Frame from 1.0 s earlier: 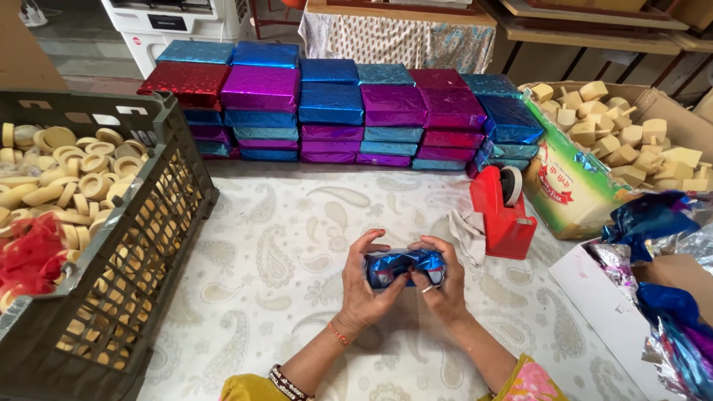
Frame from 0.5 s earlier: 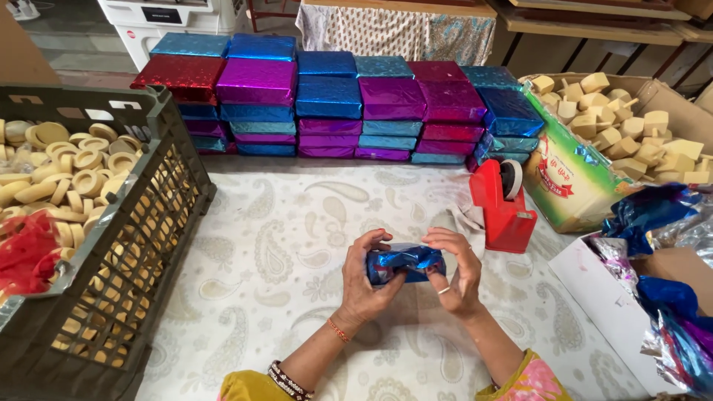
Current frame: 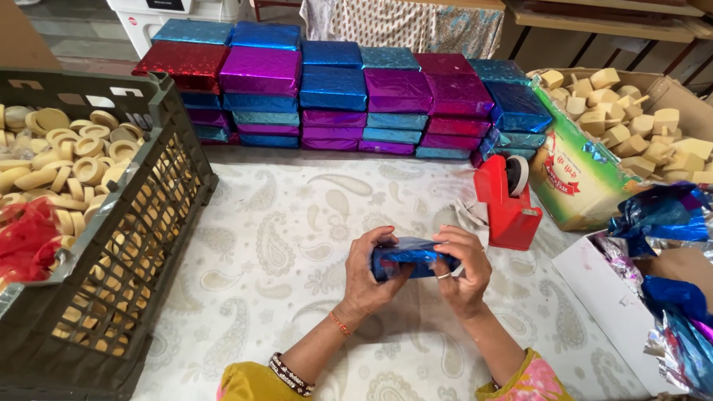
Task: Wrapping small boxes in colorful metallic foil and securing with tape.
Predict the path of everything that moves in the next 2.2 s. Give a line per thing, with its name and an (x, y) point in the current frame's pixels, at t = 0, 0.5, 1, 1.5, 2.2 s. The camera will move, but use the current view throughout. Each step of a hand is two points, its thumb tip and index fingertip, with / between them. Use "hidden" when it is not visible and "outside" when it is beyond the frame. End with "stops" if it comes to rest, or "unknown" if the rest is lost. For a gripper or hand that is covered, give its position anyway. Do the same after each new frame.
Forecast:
left hand: (407, 267)/(390, 229) (397, 256)/(388, 231) (394, 257)/(378, 223) stops
right hand: (428, 253)/(439, 247) (436, 270)/(461, 259) (396, 275)/(397, 264) (410, 271)/(405, 260) (411, 271)/(404, 262)

